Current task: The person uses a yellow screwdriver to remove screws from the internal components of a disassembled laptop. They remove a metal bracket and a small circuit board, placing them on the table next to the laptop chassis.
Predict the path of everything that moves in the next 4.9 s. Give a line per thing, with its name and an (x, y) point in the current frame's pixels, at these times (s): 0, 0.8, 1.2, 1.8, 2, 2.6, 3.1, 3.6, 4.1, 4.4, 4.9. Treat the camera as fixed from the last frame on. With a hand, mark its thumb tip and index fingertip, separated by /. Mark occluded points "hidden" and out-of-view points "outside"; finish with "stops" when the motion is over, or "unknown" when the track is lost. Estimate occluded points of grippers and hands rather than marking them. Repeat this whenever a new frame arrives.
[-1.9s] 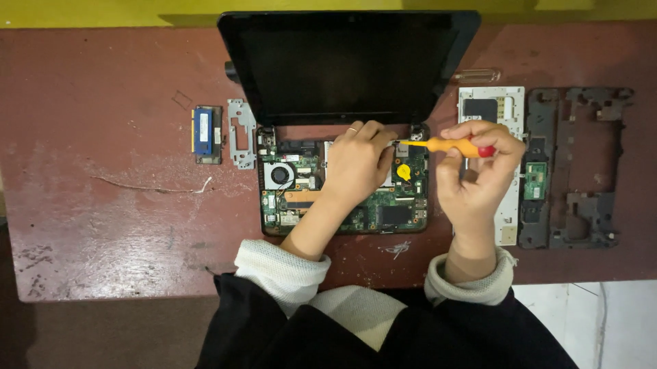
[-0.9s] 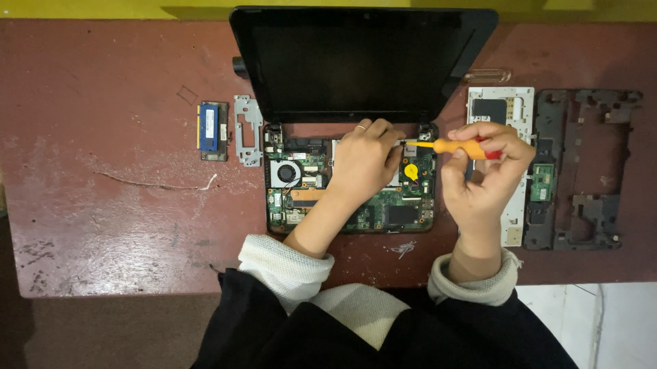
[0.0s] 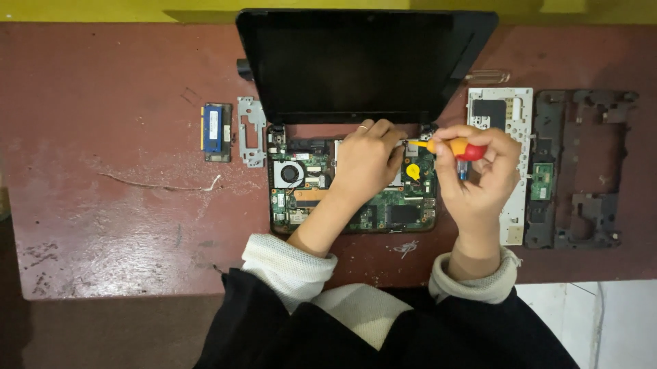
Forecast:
yellow screwdriver with red cap: (450, 148) (442, 153) (448, 146) (444, 138) (454, 136) (443, 146) (452, 138) (461, 138) (462, 144) stops
right hand: (443, 144)/(472, 143) (430, 149)/(454, 150) (441, 139)/(464, 137) (444, 135)/(464, 113) (473, 142)/(487, 112) (438, 144)/(450, 128) (459, 141)/(472, 123) (493, 143)/(486, 116) (488, 157)/(482, 143) (487, 159)/(482, 146) (490, 159)/(492, 148)

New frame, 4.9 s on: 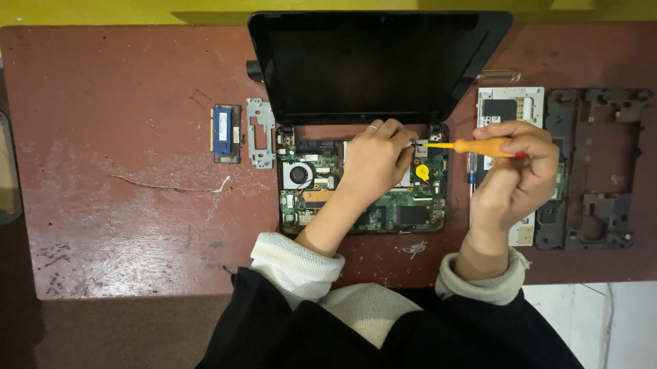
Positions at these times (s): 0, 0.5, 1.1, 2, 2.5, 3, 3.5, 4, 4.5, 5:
yellow screwdriver with red cap: (477, 148) (487, 161) (347, 252) (415, 209) (402, 178) (373, 170) (370, 176) (352, 165) (345, 169) (358, 158)
left hand: (408, 149)/(413, 136) (377, 154)/(388, 155) (228, 195)/(224, 194) (225, 189)/(227, 182) (332, 199)/(338, 188) (346, 197)/(350, 179) (345, 198)/(348, 179) (343, 203)/(345, 190) (343, 174)/(367, 157) (356, 169)/(362, 154)
right hand: (501, 162)/(505, 151) (518, 163)/(528, 159) (348, 235)/(346, 222) (431, 216)/(462, 203) (407, 186)/(430, 172) (364, 180)/(384, 161) (354, 184)/(374, 172) (345, 174)/(355, 160) (353, 175)/(329, 168) (364, 168)/(353, 144)

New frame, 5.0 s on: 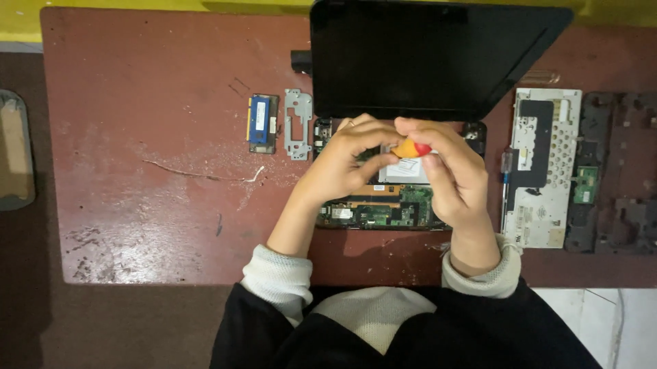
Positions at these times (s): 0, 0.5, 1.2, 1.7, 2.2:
yellow screwdriver with red cap: (407, 150) (408, 150) (396, 160) (524, 184) (496, 172)
left hand: (400, 161)/(408, 146) (402, 164)/(403, 149) (412, 187)/(397, 146) (381, 173)/(385, 137) (392, 193)/(400, 129)
right hand: (417, 159)/(405, 134) (424, 159)/(411, 135) (396, 168)/(400, 151) (525, 165)/(544, 148) (472, 161)/(482, 150)

